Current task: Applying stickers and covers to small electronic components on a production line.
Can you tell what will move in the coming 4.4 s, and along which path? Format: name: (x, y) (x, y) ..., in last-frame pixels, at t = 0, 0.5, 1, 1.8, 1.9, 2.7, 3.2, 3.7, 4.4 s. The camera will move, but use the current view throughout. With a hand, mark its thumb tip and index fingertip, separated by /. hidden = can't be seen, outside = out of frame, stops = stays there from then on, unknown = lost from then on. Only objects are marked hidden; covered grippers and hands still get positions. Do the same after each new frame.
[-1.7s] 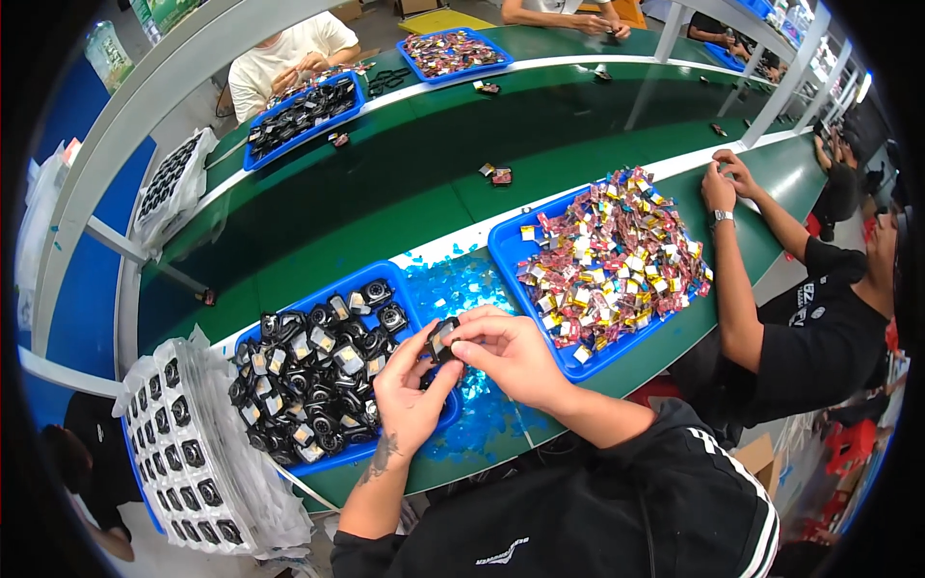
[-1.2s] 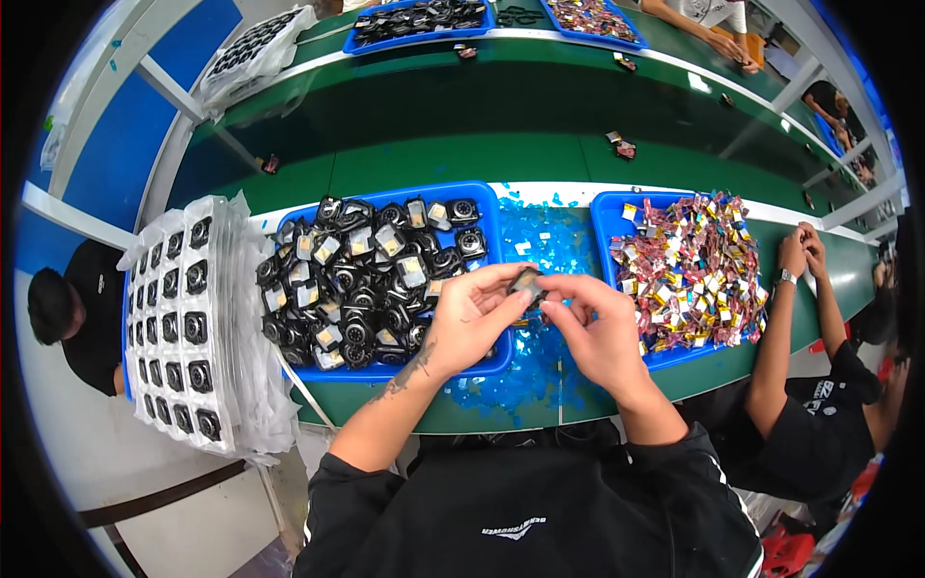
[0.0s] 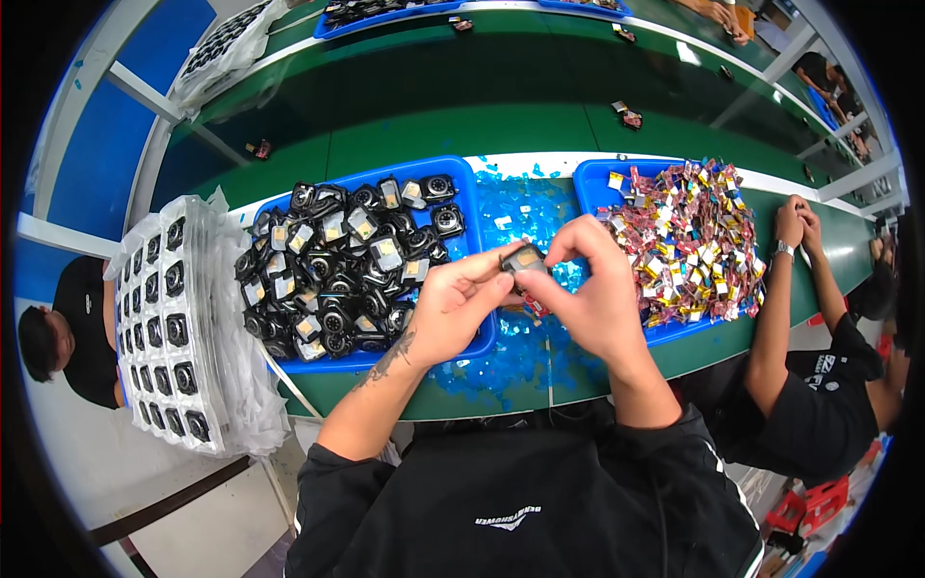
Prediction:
black watch casing: (523, 264) (513, 264) (514, 265) (495, 156) (536, 94) (524, 110) stops
black watch casing: hidden hidden hidden hidden hidden (441, 235) (504, 272) (487, 278) (488, 249)
pink circuit board with battery: hidden hidden hidden hidden hidden hidden hidden (523, 300) (536, 261)
left hand: (507, 279)/(520, 236) (511, 296)/(528, 272) (519, 293)/(524, 259) (420, 223)/(409, 176) (370, 223)/(348, 182) (451, 233)/(448, 205) (536, 297)/(538, 280) (518, 286)/(522, 279) (496, 260)/(487, 210)
right hand: (528, 277)/(551, 258) (547, 292)/(547, 285) (535, 280)/(553, 257) (525, 170)/(529, 131) (515, 116)/(528, 90) (650, 156)/(651, 151) (531, 273)/(542, 268) (520, 267)/(528, 259) (560, 264)/(555, 250)

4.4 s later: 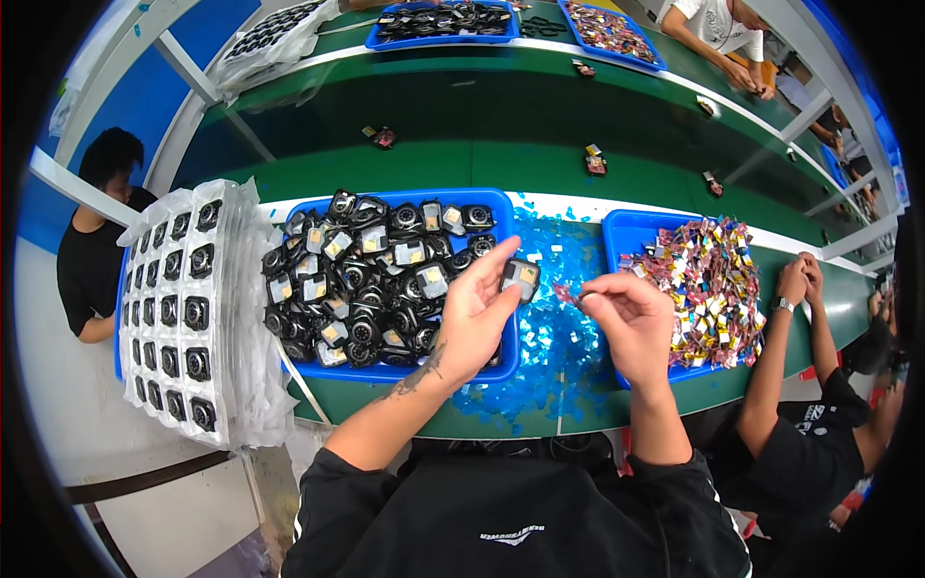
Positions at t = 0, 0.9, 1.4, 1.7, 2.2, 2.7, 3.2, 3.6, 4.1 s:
black watch casing: (520, 279) (548, 280) (553, 290) (544, 273) (544, 290) (548, 303) (557, 293) (558, 295) (522, 222)
pink circuit board with battery: (565, 295) (548, 306) (546, 327) (550, 323) (559, 318) (543, 329) (555, 322) (560, 312) (521, 237)
left hand: (528, 290)/(523, 242) (532, 307)/(538, 272) (530, 305)/(537, 275) (522, 284)/(526, 259) (529, 318)/(551, 295) (539, 332)/(555, 311) (540, 327)/(557, 276) (543, 322)/(545, 265) (522, 292)/(485, 231)
right hand: (586, 300)/(583, 287) (546, 297)/(553, 289) (544, 300)/(565, 296) (529, 339)/(543, 304) (567, 317)/(565, 311) (562, 324)/(572, 309) (564, 317)/(589, 288) (558, 316)/(575, 267) (537, 229)/(535, 186)

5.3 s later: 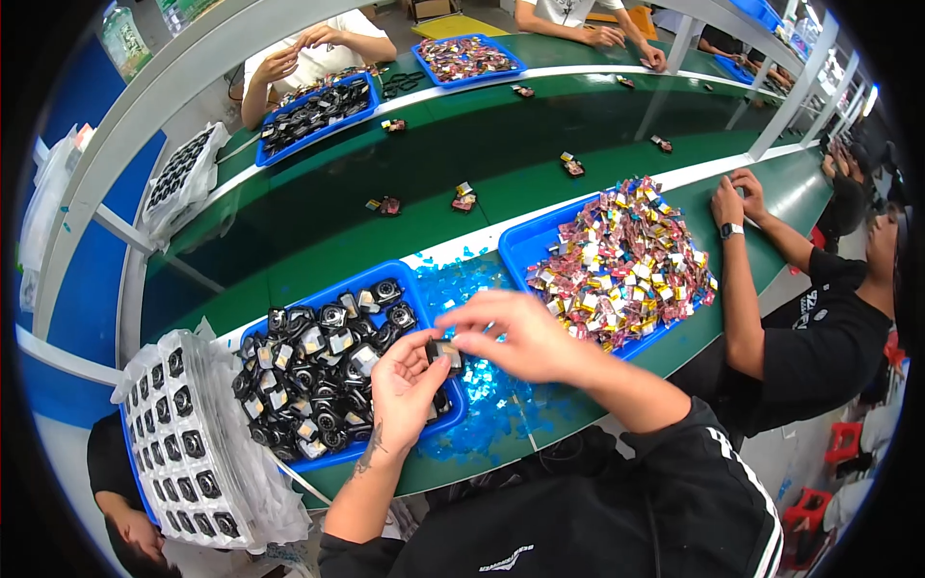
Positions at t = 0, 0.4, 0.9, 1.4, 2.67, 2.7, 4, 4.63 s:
black watch casing: (444, 354) (438, 319) (435, 314) (474, 356) (452, 353) (454, 353) (459, 345) (466, 344)
pink circuit board with battery: hidden hidden (597, 239) (509, 325) (490, 359) (490, 359) (474, 372) (480, 371)
left hand: (439, 354)/(434, 335) (438, 320)/(433, 295) (480, 340)/(475, 310) (482, 345)/(491, 337) (493, 370)/(487, 359) (493, 370)/(487, 360) (476, 364)/(458, 326) (475, 367)/(471, 325)
right hand: (461, 343)/(445, 322) (549, 241)/(557, 235) (598, 227)/(594, 225) (525, 309)/(521, 294) (501, 352)/(497, 345) (502, 355)/(499, 347) (468, 350)/(468, 336) (482, 351)/(478, 343)

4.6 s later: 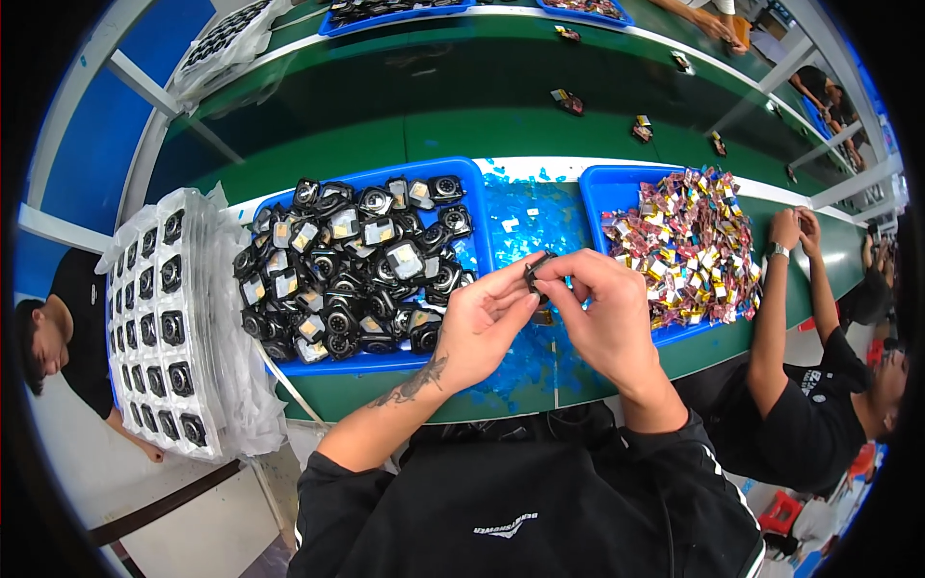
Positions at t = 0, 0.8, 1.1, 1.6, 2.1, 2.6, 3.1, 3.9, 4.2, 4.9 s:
black watch casing: (536, 272) (539, 267) (537, 275) (528, 285) (543, 282) (504, 265) (550, 113) (612, 118) stops
pink circuit board with battery: (542, 306) (559, 283) (557, 305) (533, 297) (536, 291) (495, 276) (537, 109) (610, 117) stops
black watch casing: hidden hidden hidden hidden hidden hidden (386, 230) (476, 273) (479, 273) (508, 270)
pink circuit board with battery: hidden hidden hidden hidden hidden hidden hidden hidden (710, 196) (609, 289)
left hand: (534, 300)/(540, 252) (524, 293)/(519, 243) (534, 306)/(542, 280) (528, 306)/(532, 297) (529, 307)/(541, 266) (507, 282)/(495, 225) (406, 258)/(408, 226) (475, 269)/(476, 236) (484, 278)/(479, 233) (535, 311)/(544, 278)
right hand: (550, 285)/(550, 275) (560, 303)/(570, 277) (563, 299)/(566, 294) (562, 303)/(567, 299) (546, 301)/(566, 274) (530, 264)/(538, 219) (522, 130)/(539, 118) (701, 206)/(706, 198) (705, 208)/(706, 202) (634, 276)/(625, 266)

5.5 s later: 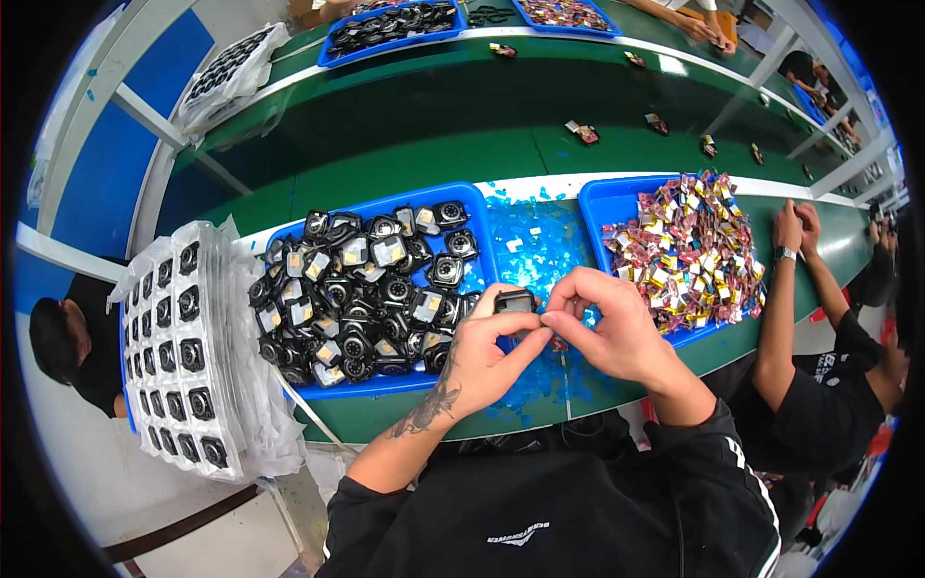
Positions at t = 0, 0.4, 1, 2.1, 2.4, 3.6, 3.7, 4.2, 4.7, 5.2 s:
black watch casing: (515, 302) (513, 300) (518, 290) (533, 293) (530, 294) (511, 293) (505, 303) (513, 317) stops
pink circuit board with battery: (558, 338) (557, 327) (535, 317) (539, 323) hidden (529, 322) (544, 345) (541, 341) (534, 342) (524, 327)
left hand: (544, 336)/(543, 324) (539, 323)/(540, 321) (517, 309)/(525, 265) (533, 326)/(535, 269) (531, 328)/(535, 273) (518, 332)/(536, 295) (518, 334)/(535, 305) (522, 336)/(538, 320) (522, 338)/(532, 317) (532, 339)/(532, 328)
right hand: (552, 320)/(557, 310) (570, 316)/(570, 308) (551, 317)/(548, 305) (541, 310)/(544, 301) (536, 308)/(543, 303) (552, 317)/(554, 306) (554, 330)/(555, 317) (555, 334)/(551, 319) (549, 337)/(551, 324) (556, 325)/(559, 320)

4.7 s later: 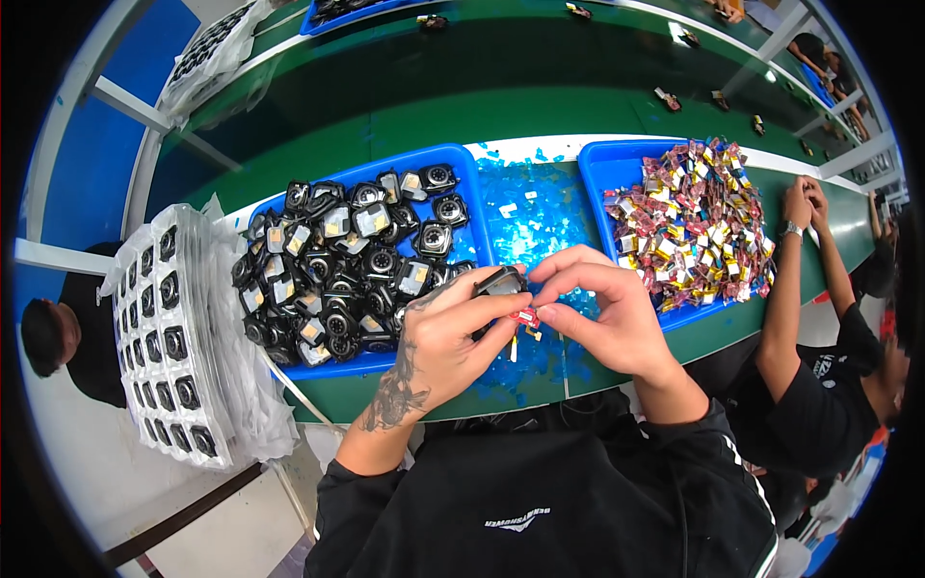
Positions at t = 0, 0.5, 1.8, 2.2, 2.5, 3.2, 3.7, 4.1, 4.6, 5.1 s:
black watch casing: (502, 283) (505, 288) (499, 267) (492, 264) (490, 260) (498, 264) (490, 262) (484, 227) (519, 102) (533, 103)
pink circuit board with battery: (526, 319) (515, 302) (496, 286) (488, 281) (491, 277) (499, 278) (486, 279) (490, 251) (515, 101) (529, 107)
left hand: (512, 314)/(523, 292) (524, 315)/(524, 302) (507, 299)/(502, 225) (501, 286)/(502, 231) (501, 282)/(499, 230) (503, 284)/(485, 226) (504, 287)/(483, 237) (476, 304)/(441, 230) unknown
right hand: (542, 313)/(544, 300) (550, 300)/(553, 295) (524, 281)/(527, 267) (519, 277)/(527, 263) (564, 264)/(561, 257) (529, 289)/(528, 256) (518, 278)/(515, 260) (521, 220)/(522, 216) (526, 105)/(534, 107) (595, 85)/(589, 70)

